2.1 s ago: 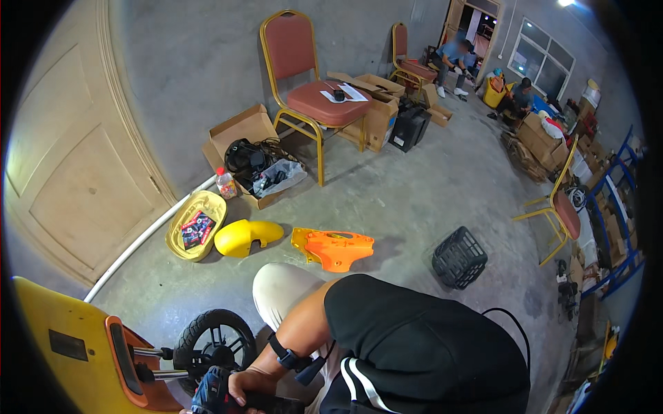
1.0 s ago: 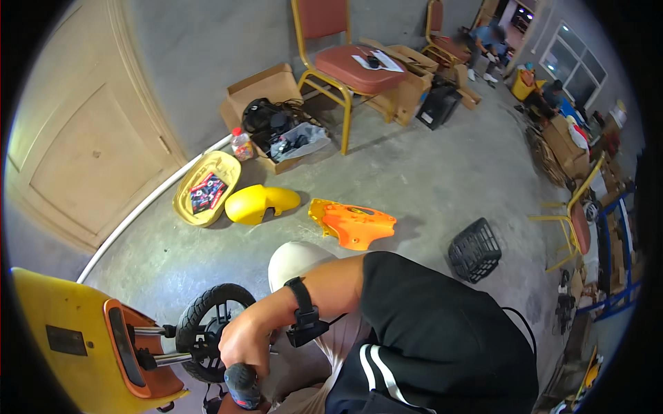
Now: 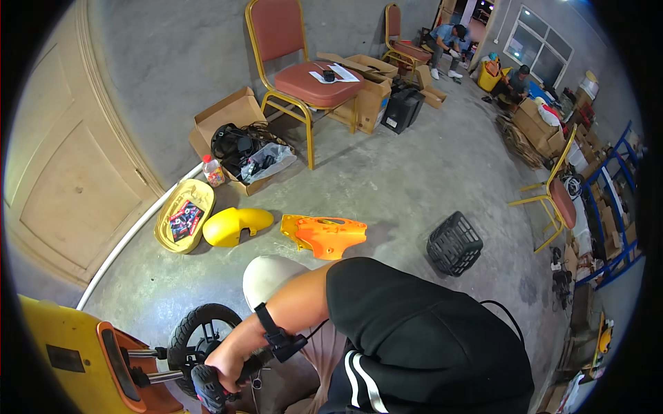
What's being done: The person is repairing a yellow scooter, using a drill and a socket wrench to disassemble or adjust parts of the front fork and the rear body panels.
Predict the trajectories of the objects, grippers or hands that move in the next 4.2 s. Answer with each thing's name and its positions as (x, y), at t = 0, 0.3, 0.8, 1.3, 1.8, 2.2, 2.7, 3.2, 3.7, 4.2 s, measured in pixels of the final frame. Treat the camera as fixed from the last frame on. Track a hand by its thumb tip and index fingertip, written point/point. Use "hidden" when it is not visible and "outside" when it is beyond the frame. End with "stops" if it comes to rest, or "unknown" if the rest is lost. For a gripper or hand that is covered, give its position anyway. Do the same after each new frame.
blue cordless drill: (210, 387) (214, 392) (235, 371) (234, 370) (207, 354) (207, 345) (206, 353) (205, 357) (233, 375) (202, 369)
left hand: (232, 403)/(215, 393) (218, 404)/(204, 401) (241, 405)/(220, 385) (243, 403)/(226, 395) (221, 391)/(192, 385) (220, 388)/(193, 380) (223, 387)/(196, 375) (221, 387)/(200, 382) (210, 385)/(187, 373) (218, 386)/(194, 371)
right hand: (239, 391)/(230, 394) (239, 402)/(236, 401) (258, 373)/(235, 378) (255, 371)/(239, 375) (232, 365)/(227, 364) (226, 355)/(223, 352) (225, 363)/(225, 361) (214, 371)/(218, 374) (214, 393)/(212, 386) (214, 385)/(210, 376)

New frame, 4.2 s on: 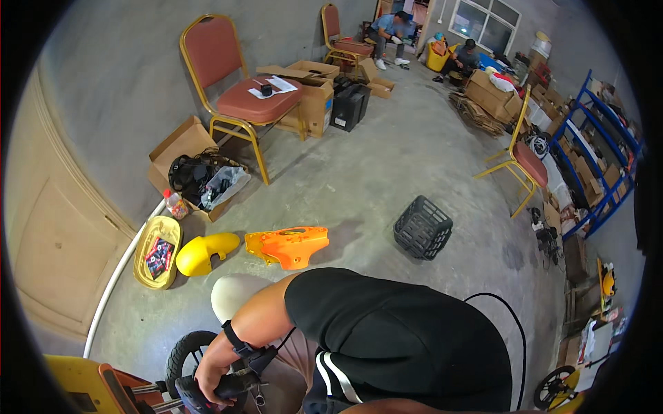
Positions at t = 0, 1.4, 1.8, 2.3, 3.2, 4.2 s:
blue cordless drill: (197, 393) (195, 397) (195, 399) (188, 400) (187, 398) (192, 408)
left hand: (216, 407)/(191, 397) (219, 412)/outside (217, 411)/outside (209, 410)/(205, 411) (224, 411)/outside outside/(237, 413)
right hand: (211, 406)/(206, 399) (215, 400)/(204, 388) (220, 401)/(206, 390) (216, 396)/(198, 387) (204, 386)/(190, 378) (211, 395)/(188, 388)

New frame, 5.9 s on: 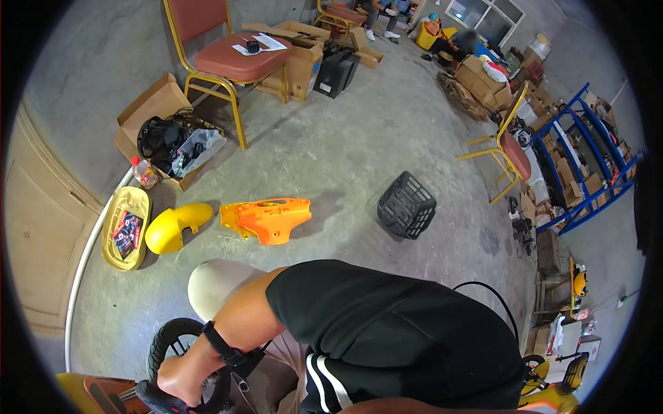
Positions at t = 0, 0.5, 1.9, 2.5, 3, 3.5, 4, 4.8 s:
blue cordless drill: (161, 400) (178, 401) (173, 399) (172, 392) (174, 393) (159, 377) (127, 369) (89, 392)
left hand: (189, 413)/outside outside/(205, 411) (218, 408)/(211, 409) (198, 405)/(180, 406) (204, 409)/(179, 413) outside outside outside
right hand: (196, 399)/(185, 389) (193, 400)/(177, 398) (207, 394)/(193, 384) (212, 407)/(208, 395) (195, 399)/(201, 393) (173, 384)/(172, 380) (145, 381)/(144, 381) (96, 404)/(94, 395)

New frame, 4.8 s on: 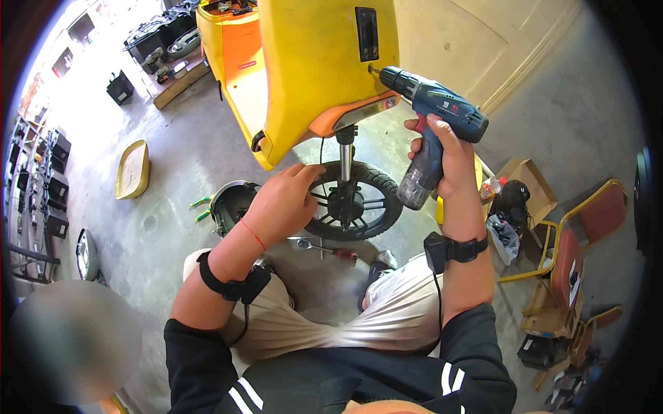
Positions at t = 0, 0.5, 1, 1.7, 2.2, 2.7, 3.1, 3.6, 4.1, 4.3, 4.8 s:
left hand: (306, 194)/(319, 169) (307, 195)/(325, 167) (310, 193)/(328, 167) (315, 191)/(333, 168) (315, 190)/(334, 170) (314, 188)/(332, 169) (294, 150)/(306, 130) (274, 70)/(245, 59) (280, 72)/(255, 64) (284, 72)/(261, 64) (293, 72)/(265, 63)

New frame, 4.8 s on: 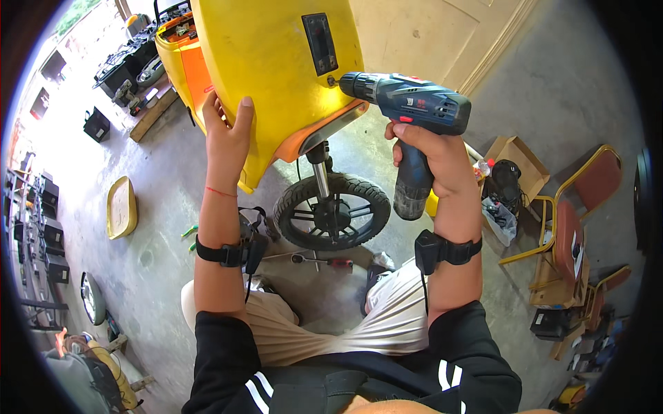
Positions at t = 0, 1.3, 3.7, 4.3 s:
blue cordless drill: (414, 112) (415, 110) (373, 85) (414, 110)
left hand: (248, 99)/(221, 92) (245, 98)/(219, 91) (234, 91)/(206, 77) (234, 101)/(212, 85)
right hand: (397, 127)/(393, 108) (399, 121)/(394, 109) (355, 120)/(351, 111) (397, 122)/(388, 118)

